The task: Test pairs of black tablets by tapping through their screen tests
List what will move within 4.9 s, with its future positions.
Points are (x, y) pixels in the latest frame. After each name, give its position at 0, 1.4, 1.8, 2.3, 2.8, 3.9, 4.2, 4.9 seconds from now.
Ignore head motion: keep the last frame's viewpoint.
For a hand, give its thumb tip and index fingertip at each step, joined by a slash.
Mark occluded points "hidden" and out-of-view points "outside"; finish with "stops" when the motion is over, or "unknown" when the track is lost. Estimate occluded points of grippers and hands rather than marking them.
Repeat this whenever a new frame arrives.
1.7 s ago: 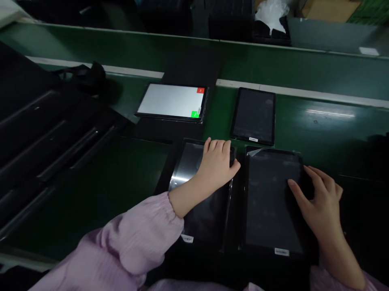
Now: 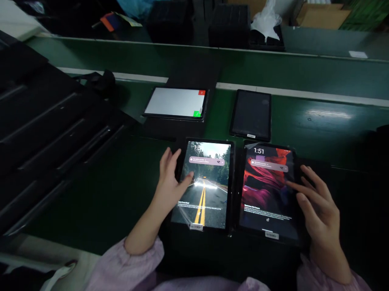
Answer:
left hand: (191, 169)/(181, 149) (187, 216)/(174, 171) (197, 205)/(176, 169) (189, 198)/(173, 164) (177, 209)/(168, 170) stops
right hand: (296, 193)/(287, 185) (277, 231)/(266, 230) (294, 224)/(281, 216) (281, 232)/(268, 231) (256, 229)/(248, 223) (280, 211)/(271, 205) (292, 196)/(285, 187) (287, 188)/(280, 180)

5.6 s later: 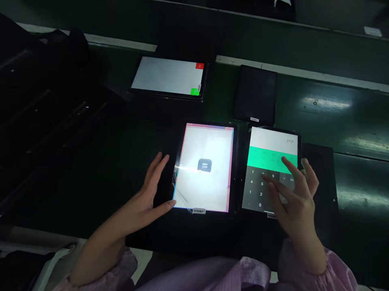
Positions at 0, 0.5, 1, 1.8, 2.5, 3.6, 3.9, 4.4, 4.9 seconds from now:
left hand: (175, 194)/(163, 155) (175, 194)/(163, 156) (175, 192)/(163, 155) (150, 156)/(163, 149) (175, 163)/(169, 144) (176, 161)/(169, 140) (173, 153)/(170, 135) (180, 134)/(180, 121) (179, 131)/(179, 121)
right hand: (270, 184)/(262, 178) (297, 175)/(290, 168) unknown

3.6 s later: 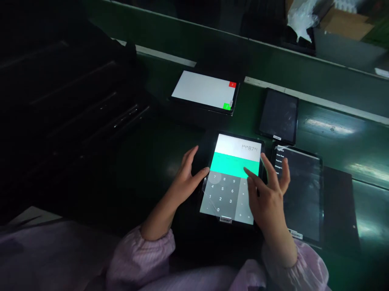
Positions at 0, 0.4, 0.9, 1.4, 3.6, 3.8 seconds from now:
black tablet with white label: (280, 116) (280, 116) (280, 116) (280, 116) (278, 119) (274, 126)
black two-slot foam tray: hidden (239, 91) (239, 91) (239, 91) (264, 25) (274, 71)
left hand: (206, 166)/(198, 146) (205, 159)/(201, 142) (212, 142)/(210, 130) (211, 139)/(210, 129) (235, 82)/(239, 86) (259, 93)/(256, 96)
right hand: (251, 180)/(243, 171) (297, 178)/(288, 170) (304, 174)/(300, 162) (316, 185)/(305, 174) (275, 115)/(283, 114) (279, 114)/(285, 114)

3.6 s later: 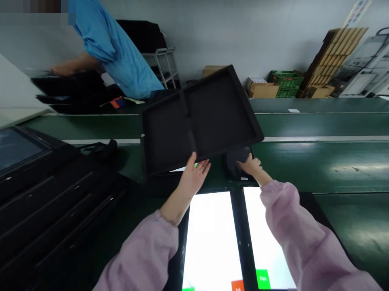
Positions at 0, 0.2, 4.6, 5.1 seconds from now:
black tablet with white label: (239, 163) (239, 168) (277, 153) (277, 153)
black two-slot foam tray: (199, 123) (220, 136) (260, 155) (260, 155)
left hand: (194, 152)/(199, 153) (217, 150)/(218, 151) unknown

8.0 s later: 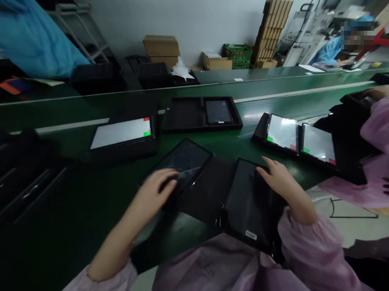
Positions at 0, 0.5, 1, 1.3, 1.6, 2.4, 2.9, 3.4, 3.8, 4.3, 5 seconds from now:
black tablet with protective film: (252, 202) (242, 185) (231, 170) (230, 169) (223, 166) (222, 156) stops
black tablet with protective film: (177, 168) (164, 177) (167, 177) (169, 176) (179, 164) stops
black foam sheet: (210, 190) (206, 181) (200, 177) (201, 175) (204, 163) stops
left hand: (175, 182)/(178, 178) (138, 186)/(135, 174) unknown
right hand: (254, 168)/(256, 163) (265, 169)/(274, 166) (244, 151)/(250, 145) (237, 158)/(244, 148) (224, 154)/(231, 143) (226, 148)/(229, 141) (255, 148)/(256, 147) (247, 138)/(251, 138) (243, 157)/(241, 157) (233, 155)/(227, 154) (238, 149)/(235, 146)

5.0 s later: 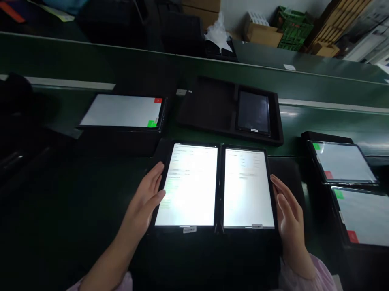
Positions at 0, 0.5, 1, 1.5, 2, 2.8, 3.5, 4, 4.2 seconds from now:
left hand: (163, 189)/(159, 167) (176, 220)/(161, 187) (150, 199)/(133, 177) (163, 218)/(147, 184) (160, 213)/(147, 183) (153, 212)/(136, 181) (160, 213)/(143, 182) (140, 196)/(133, 178) (131, 190)/(131, 175)
right hand: (276, 192)/(269, 180) (266, 227)/(254, 227) (268, 218)/(257, 209) (259, 229)/(248, 232) (246, 228)/(235, 225) (261, 222)/(248, 218) (274, 209)/(261, 202) (263, 185)/(256, 178) (267, 185)/(261, 178)

